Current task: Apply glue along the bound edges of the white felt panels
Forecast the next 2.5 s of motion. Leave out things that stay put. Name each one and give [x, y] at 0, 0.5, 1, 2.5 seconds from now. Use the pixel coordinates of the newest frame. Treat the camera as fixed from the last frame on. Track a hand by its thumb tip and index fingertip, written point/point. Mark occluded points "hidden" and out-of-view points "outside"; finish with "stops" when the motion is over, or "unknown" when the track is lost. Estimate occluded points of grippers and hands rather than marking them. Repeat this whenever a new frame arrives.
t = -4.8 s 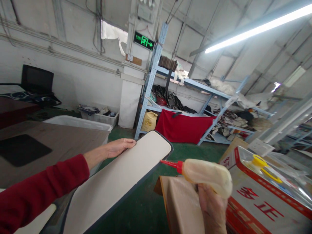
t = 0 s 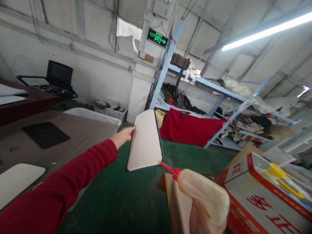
glue squeeze bottle with red nozzle: [201, 192] [195, 179] [170, 169] [220, 169]
white felt panel with dark bound edge: [145, 142] [148, 137] [154, 143] [141, 154]
left hand: [136, 127]/[140, 127] [134, 126]/[136, 124] [142, 141]/[145, 139] [153, 141]/[155, 143]
right hand: [197, 197]/[215, 192] [194, 184]/[203, 177] [175, 172]/[172, 166] [222, 171]/[223, 162]

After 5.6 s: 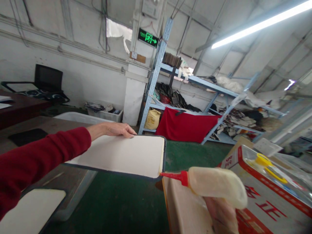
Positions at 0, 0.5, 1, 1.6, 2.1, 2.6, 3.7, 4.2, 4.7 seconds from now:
glue squeeze bottle with red nozzle: hidden [211, 181] [205, 177] [199, 172] [195, 172] [194, 174] [190, 179] [181, 183] [201, 163]
white felt panel with dark bound edge: [119, 155] [120, 156] [121, 162] [124, 166] [127, 166] [131, 164] [141, 155] [142, 149] [139, 149]
left hand: [135, 140]/[138, 143] [135, 139]/[137, 143] [134, 142]/[135, 145] [138, 144]/[133, 146] [138, 144]/[135, 146] [140, 142]/[139, 143] [147, 135]/[143, 137] [146, 130]/[142, 133] [144, 130]/[140, 132]

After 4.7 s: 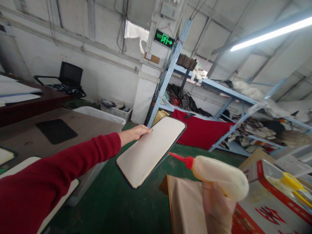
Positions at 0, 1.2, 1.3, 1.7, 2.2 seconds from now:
glue squeeze bottle with red nozzle: [218, 175] [190, 168] [182, 173] [191, 144] [160, 165]
white felt panel with dark bound edge: [150, 150] [151, 144] [150, 143] [149, 151] [146, 143]
left hand: [157, 132]/[152, 133] [155, 127]/[151, 129] [153, 127]/[149, 128] [156, 131]/[153, 132] [149, 130]/[150, 130]
right hand: [213, 175]/[221, 167] [186, 174]/[196, 167] [182, 178]/[191, 167] [188, 146]/[200, 143] [164, 167]/[174, 158]

